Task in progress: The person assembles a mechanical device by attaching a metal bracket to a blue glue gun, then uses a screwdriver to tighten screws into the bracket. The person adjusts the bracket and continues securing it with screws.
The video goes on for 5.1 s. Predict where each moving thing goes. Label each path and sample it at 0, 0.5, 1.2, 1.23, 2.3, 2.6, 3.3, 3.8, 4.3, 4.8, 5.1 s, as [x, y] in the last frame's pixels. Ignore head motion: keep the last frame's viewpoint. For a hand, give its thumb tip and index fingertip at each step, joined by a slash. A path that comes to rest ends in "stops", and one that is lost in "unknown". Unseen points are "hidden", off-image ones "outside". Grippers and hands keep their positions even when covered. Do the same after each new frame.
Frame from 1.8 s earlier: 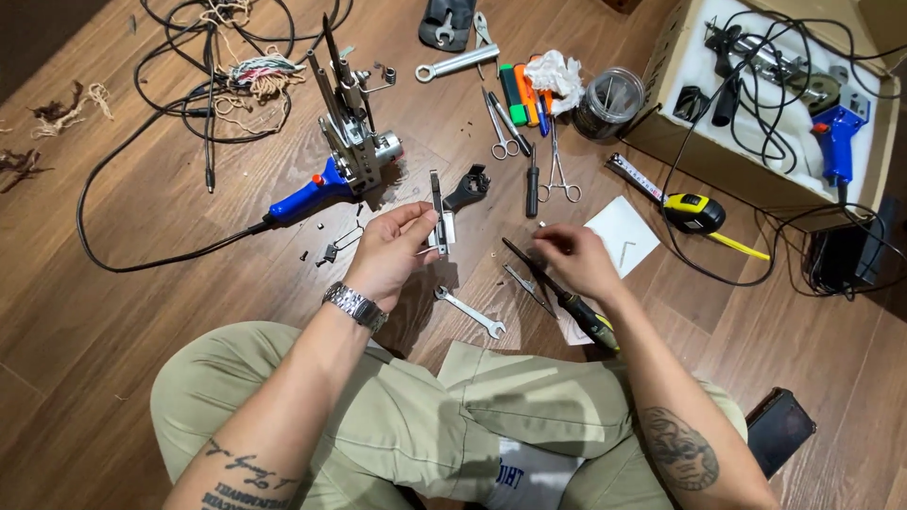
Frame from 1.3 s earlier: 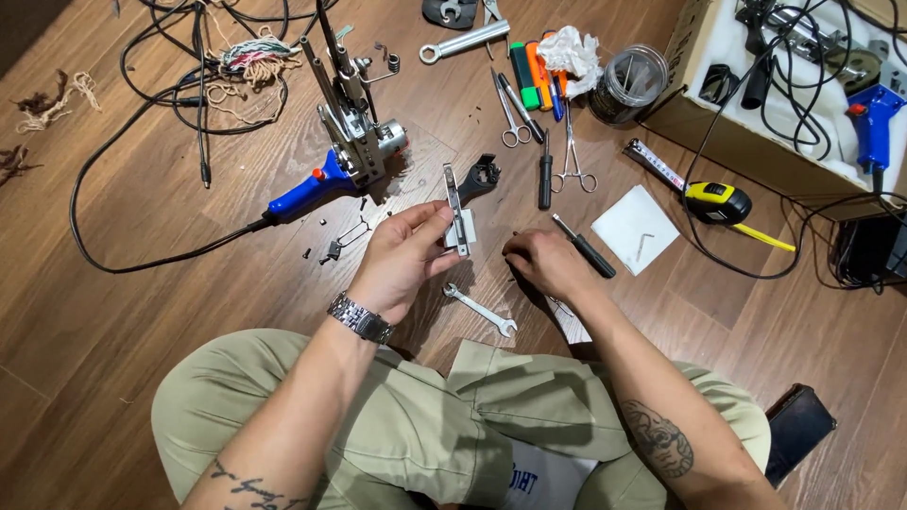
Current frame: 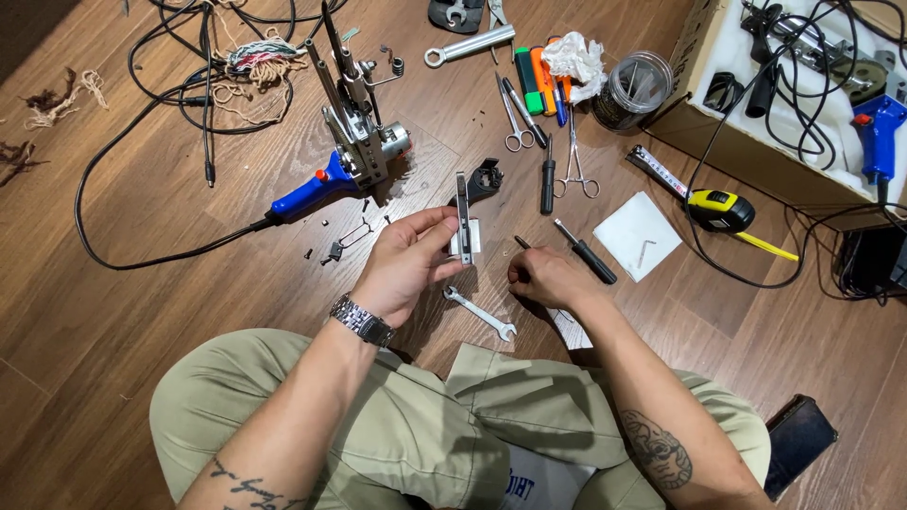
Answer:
metal bracket with white block: [463, 222] [496, 258] [507, 272] [507, 272] [502, 275] stops
left hand: [449, 222]/[456, 217] [491, 258]/[493, 249] [500, 278]/[502, 266] [500, 279]/[502, 267] [499, 272]/[501, 262] [497, 268]/[500, 262] [502, 271]/[502, 265] stops
right hand: [515, 288]/[520, 287] [527, 216]/[514, 199] [528, 216]/[530, 201] [531, 213]/[532, 199] [521, 233]/[517, 220] [509, 258]/[509, 225] [519, 239]/[516, 224] [521, 241]/[519, 229] [521, 241]/[521, 228] [526, 229]/[522, 221] [526, 230]/[522, 222]

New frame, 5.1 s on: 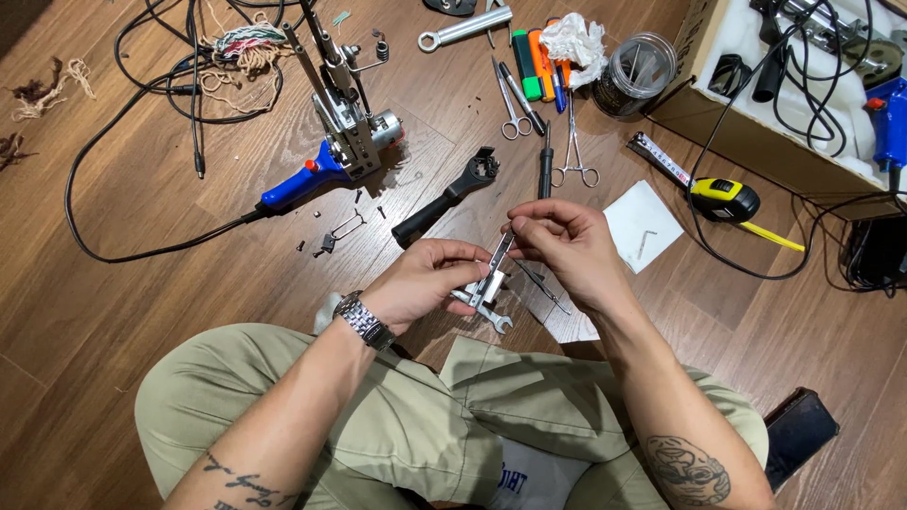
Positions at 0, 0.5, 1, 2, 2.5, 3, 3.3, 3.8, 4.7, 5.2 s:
metal bracket with white block: [493, 272] [484, 255] [481, 251] [482, 247] [486, 252] [489, 255] [494, 261] [499, 269] [498, 280] [497, 286]
thin metal scissor blade piece: [543, 288] [543, 288] [543, 288] [564, 206] [528, 234] [527, 243] [524, 237] [518, 239] [508, 240] [508, 247]
left hand: [489, 269]/[494, 261] [483, 256]/[485, 249] [481, 249]/[484, 244] [476, 243]/[486, 244] [482, 247]/[492, 248] [484, 251]/[493, 249] [488, 257]/[495, 256] [494, 265]/[500, 263] [498, 276]/[501, 265] [498, 282]/[501, 268]
right hand: [516, 222]/[512, 213] [538, 204]/[536, 196] [570, 206]/[573, 198] [553, 214]/[557, 198] [527, 229]/[530, 210] [540, 218]/[539, 209] [533, 221]/[532, 215] [522, 226]/[523, 220] [523, 222]/[521, 209] [515, 238]/[514, 216]

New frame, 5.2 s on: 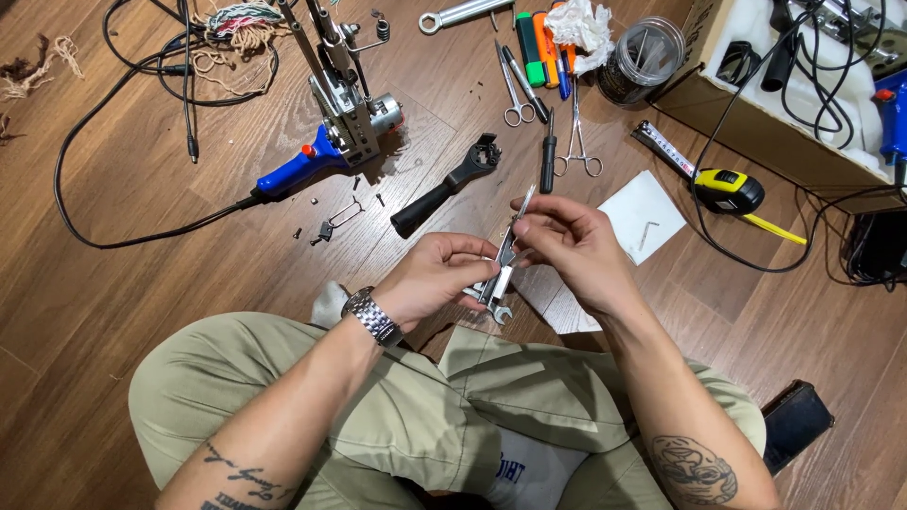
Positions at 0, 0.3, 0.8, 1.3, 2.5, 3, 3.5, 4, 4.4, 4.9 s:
metal bracket with white block: [499, 276] [497, 278] [498, 280] [499, 279] [493, 284] [490, 284] [485, 271] stops
thin metal scissor blade piece: [512, 237] [509, 237] [511, 239] [511, 238] [505, 240] [503, 239] [494, 232] [490, 230] [482, 219] [490, 227]
left hand: [501, 272]/[503, 259] [500, 272]/[500, 258] [502, 276]/[504, 264] [502, 275]/[503, 264] [501, 278]/[494, 266] [500, 277]/[493, 264] [494, 268]/[487, 257] [488, 263]/[482, 255] [484, 253]/[478, 247] [487, 261]/[479, 250]
right hand: [518, 228]/[518, 205] [509, 251]/[509, 208] [511, 237]/[514, 204] [511, 238]/[516, 203] [505, 245]/[511, 208] [503, 243]/[511, 210] [546, 203]/[547, 188] [543, 203]/[544, 192] [527, 219]/[534, 206] [500, 241]/[490, 225]

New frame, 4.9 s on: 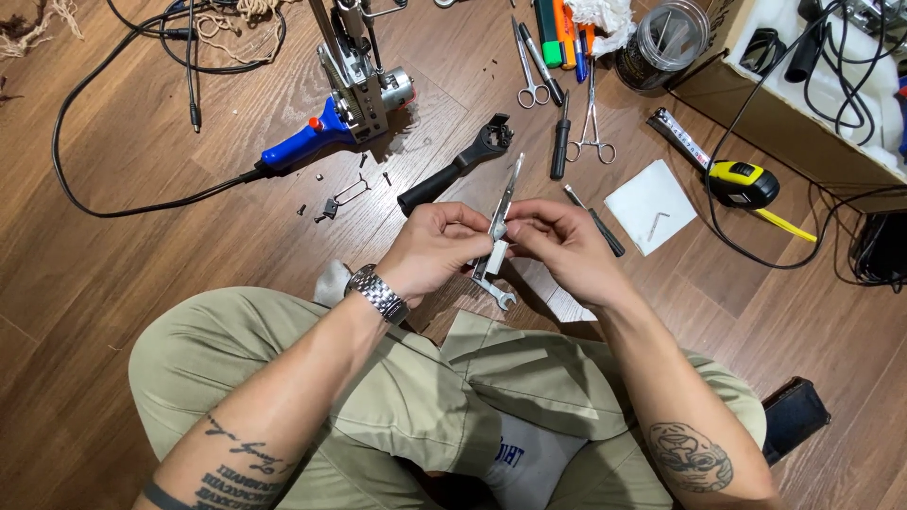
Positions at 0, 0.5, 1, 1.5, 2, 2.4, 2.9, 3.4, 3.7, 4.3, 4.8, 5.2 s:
metal bracket with white block: [492, 251] [493, 251] [501, 262] [505, 268] [494, 236] [464, 205] [463, 206] [465, 212] [468, 214] [464, 216] [459, 212] [457, 211]
thin metal scissor blade piece: [502, 211] [502, 210] [516, 220] [524, 226] [501, 194] [456, 160] [453, 162] [459, 173] [462, 177] [459, 177] [452, 174] [450, 172]
left hand: [497, 245]/[489, 234] [499, 243]/[486, 234] [503, 255]/[487, 234] [506, 255]/[488, 238] [499, 228]/[482, 201] [459, 201]/[449, 169] [460, 200]/[455, 180] [465, 213]/[460, 193] [469, 214]/[462, 196] [467, 212]/[460, 195] [463, 209]/[456, 192] [459, 207]/[454, 190]
right hand: [511, 226]/[501, 209] [503, 236]/[501, 210] [512, 248]/[497, 214] [515, 259]/[485, 215] [524, 235]/[512, 187] [473, 257]/[496, 198] [477, 252]/[507, 199] [465, 258]/[489, 199] [471, 259]/[478, 199] [571, 207]/[592, 153] [583, 257]/[588, 240] [600, 221]/[605, 205]

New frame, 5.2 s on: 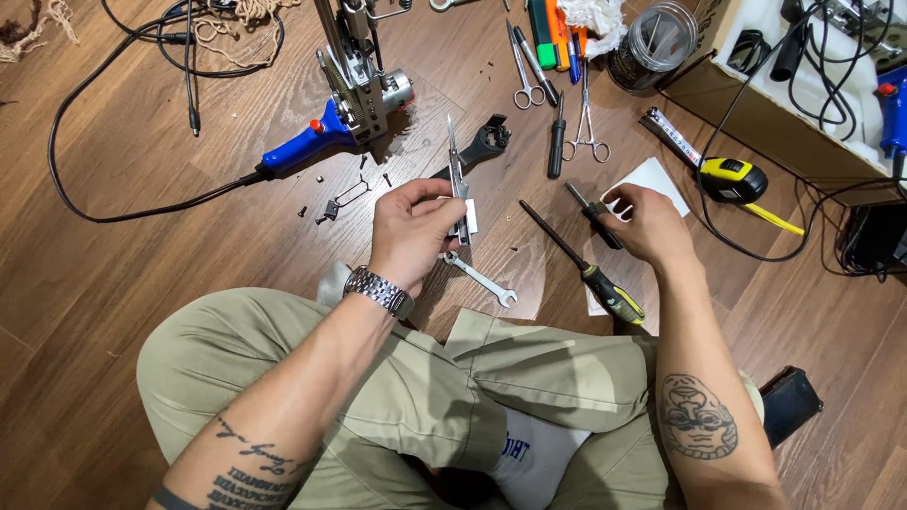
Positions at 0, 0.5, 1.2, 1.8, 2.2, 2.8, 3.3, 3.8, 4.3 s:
thin metal scissor blade piece: [456, 173] [445, 164] [438, 158] [449, 158] [454, 166] [464, 174] stops
large yellow and black screwdriver: [590, 272] [590, 272] [591, 279] [688, 248] [695, 241] [652, 195] [629, 186] [651, 180] [640, 184]
left hand: [466, 207]/[460, 191] [457, 202]/[451, 184] [447, 198]/[442, 179] [461, 195]/[454, 176] [463, 203]/[456, 182] [470, 209]/[466, 190] stops
right hand: [599, 220]/[604, 204] [493, 268]/[494, 261] [591, 308]/[590, 269] [758, 306]/[697, 249] [698, 250]/[730, 218] [693, 173]/[685, 171] [669, 159]/[667, 159] [713, 147]/[711, 149] [668, 158]/[650, 174]

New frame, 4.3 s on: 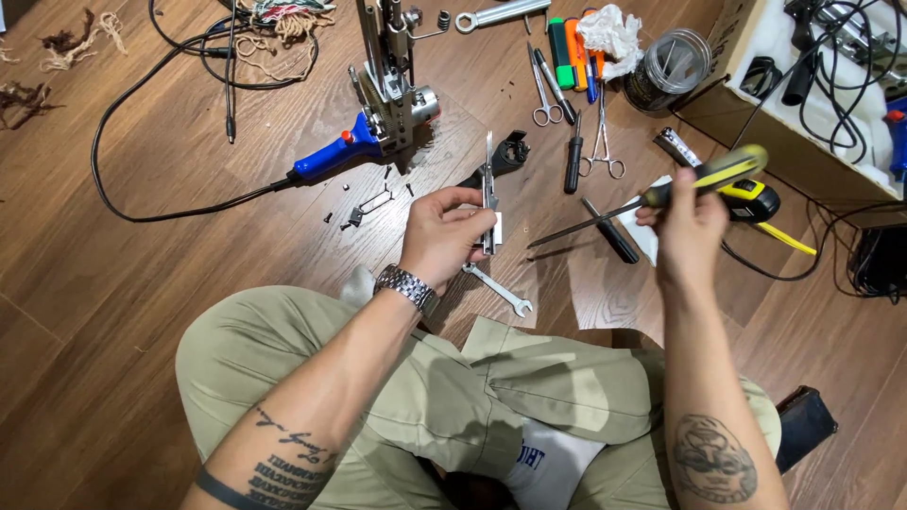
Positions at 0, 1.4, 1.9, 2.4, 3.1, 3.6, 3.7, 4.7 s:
metal bracket with white block: [490, 222] [506, 231] [520, 258] [528, 264] [523, 243] [517, 235] stops
thin metal scissor blade piece: [489, 186] [523, 195] [554, 223] [574, 226] [600, 258] [574, 293] [563, 293] [563, 293]
large yellow and black screwdriver: [663, 194] [608, 265] [637, 249] stops
left hand: [495, 217]/[488, 200] [513, 227]/[504, 209] [529, 256]/[523, 237] [530, 252]/[534, 240] [514, 243]/[523, 230] [511, 234]/[518, 219] stops
right hand: [687, 172]/[669, 187] [630, 254]/[610, 280] [561, 175]/[552, 181] [574, 174]/[564, 185] [621, 201]/[611, 210] [596, 271]/[603, 283] [579, 250]/[587, 263] [536, 225]/[537, 221]

